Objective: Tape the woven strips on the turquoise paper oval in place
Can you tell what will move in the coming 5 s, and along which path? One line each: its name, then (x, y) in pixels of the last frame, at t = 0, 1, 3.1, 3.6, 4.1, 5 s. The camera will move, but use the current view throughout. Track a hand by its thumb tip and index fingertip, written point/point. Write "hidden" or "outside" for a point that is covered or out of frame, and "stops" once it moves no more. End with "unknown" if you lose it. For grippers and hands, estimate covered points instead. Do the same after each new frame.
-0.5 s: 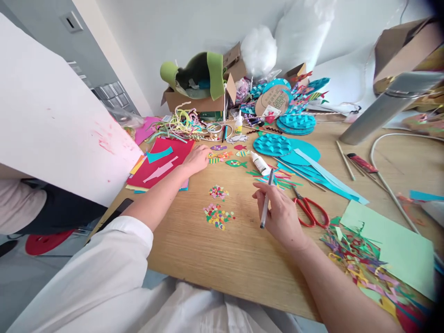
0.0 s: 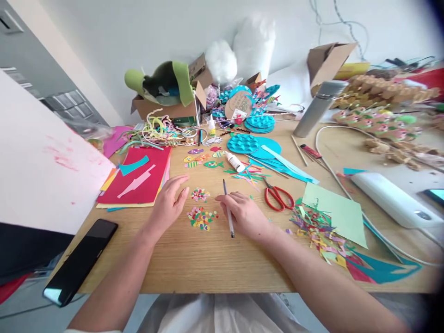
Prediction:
left hand: (187, 189)/(190, 179) (187, 192)/(190, 183) (177, 192)/(177, 180) (183, 189)/(183, 178) (186, 188)/(190, 180) (172, 182)/(175, 173)
right hand: (223, 207)/(216, 204) (231, 202)/(226, 199) unknown

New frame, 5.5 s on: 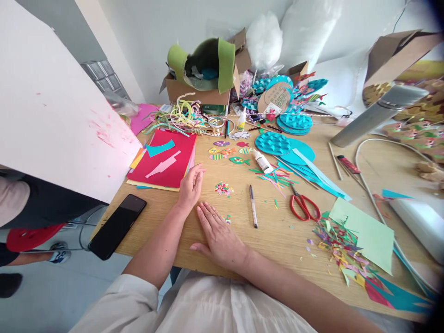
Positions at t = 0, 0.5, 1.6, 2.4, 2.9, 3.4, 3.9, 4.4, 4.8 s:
pile of large colourful paper dots: (223, 219) hidden (210, 215) stops
bunch of thin colourful paper strips: (275, 176) (275, 176) (275, 176) (275, 176) (275, 176) (275, 176) (265, 173) (269, 183) (269, 183)
long pale blue paper strip: (320, 173) (320, 173) (320, 173) (320, 173) (320, 173) (320, 173) (320, 173) (300, 151) (309, 154)
right hand: (190, 251)/(196, 210) (187, 250)/(198, 211) (313, 161)/(317, 158) (297, 195)/(305, 198) (310, 201)/(310, 207) (286, 199)/(280, 199) (269, 180)/(266, 170) (295, 161)/(292, 157) (319, 162)/(316, 161)

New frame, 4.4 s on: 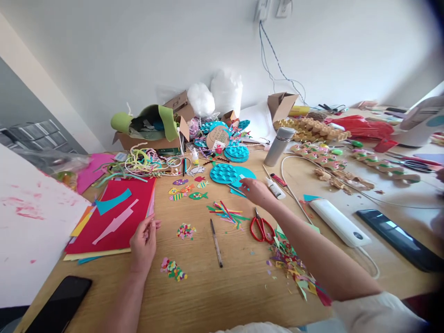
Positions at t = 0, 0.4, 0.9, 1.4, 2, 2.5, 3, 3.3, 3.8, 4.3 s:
long pale blue paper strip: (243, 179) (252, 178) (253, 183) (249, 194) stops
thin wooden stick: (237, 191) (237, 191) (237, 191) (240, 191) (224, 178) (203, 168) stops
right hand: (240, 190)/(239, 186) (258, 185)/(257, 184) (260, 189)/(257, 182) (246, 196)/(247, 196) (238, 183)/(240, 187) (206, 166)/(209, 163) (232, 170)/(239, 174) (231, 169)/(235, 170) (232, 168)/(236, 169) (234, 162)/(234, 164)

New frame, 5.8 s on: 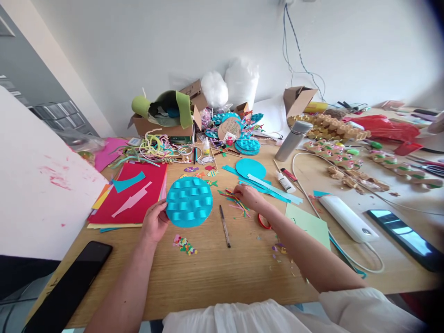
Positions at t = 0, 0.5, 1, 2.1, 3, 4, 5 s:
grey pen: (225, 226) (225, 226) (225, 226) (225, 226) (224, 223) (239, 188) (237, 190)
turquoise paper oval with woven strips: (189, 201) (189, 201) (189, 201) (189, 202) (190, 200) (196, 207) (200, 222)
left hand: (168, 203)/(171, 200) (168, 203)/(169, 200) (167, 203)/(168, 200) (166, 202)/(168, 200) (169, 203)/(171, 200) (177, 207)/(181, 203) (183, 209)/(184, 216)
right hand: (237, 193)/(235, 196) (237, 204)/(240, 200) (248, 206)/(241, 208) (258, 214)/(244, 212) (223, 230)/(229, 232) (237, 192)/(240, 197) (217, 207)/(223, 218)

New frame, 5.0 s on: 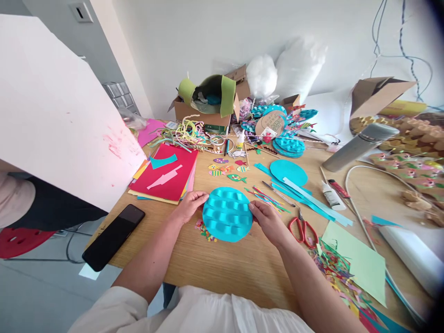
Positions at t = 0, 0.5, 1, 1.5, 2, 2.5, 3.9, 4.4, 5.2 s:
turquoise paper oval with woven strips: (228, 214) (263, 229) (260, 231) (254, 233) (252, 229) stops
white tape roll: hidden (217, 142) hidden hidden hidden hidden hidden (215, 130) (215, 185)
left hand: (211, 196)/(210, 203) (205, 190)/(211, 190) (202, 185)/(201, 195) (207, 188)/(204, 195) (207, 191)/(206, 192) (203, 192)/(201, 200) (208, 195)/(210, 197) (208, 194)/(210, 197) (212, 199)/(212, 196)
right hand: (246, 203)/(250, 216) (281, 216)/(284, 229) (279, 216)/(274, 222) (277, 222)/(271, 221) (277, 187)/(276, 191) (215, 146)/(217, 141) unknown

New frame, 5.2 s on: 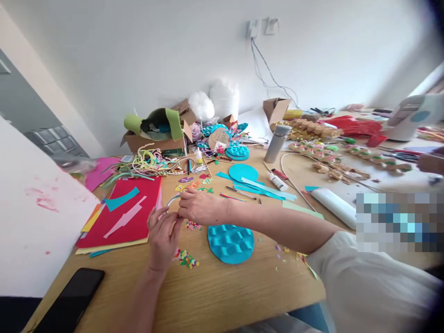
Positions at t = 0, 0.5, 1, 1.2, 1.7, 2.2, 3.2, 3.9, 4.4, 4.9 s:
red-handled scissors: hidden (264, 216) (276, 204) (284, 181) (260, 194) (262, 204) (247, 213) (243, 215) (245, 214) (241, 224)
white tape roll: (175, 203) (166, 207) (162, 209) (161, 204) (185, 194) (206, 200) (212, 204) (215, 210) (214, 221) (204, 215)
left hand: (181, 220)/(180, 217) (174, 219)/(173, 219) (170, 219)/(169, 217) (167, 215)/(165, 213) (192, 204)/(189, 203) (209, 214)/(208, 210) (218, 219)/(220, 219) (220, 221)/(222, 220) (221, 221)/(222, 217) (206, 214)/(204, 214)
right hand: (181, 219)/(183, 217) (262, 210)/(268, 213) (272, 203)/(280, 213) (277, 181)/(278, 184) (245, 197)/(244, 188) (245, 200)/(247, 193) (235, 214)/(233, 207) (233, 214)/(231, 207) (233, 216)/(233, 211) (227, 221)/(232, 229)

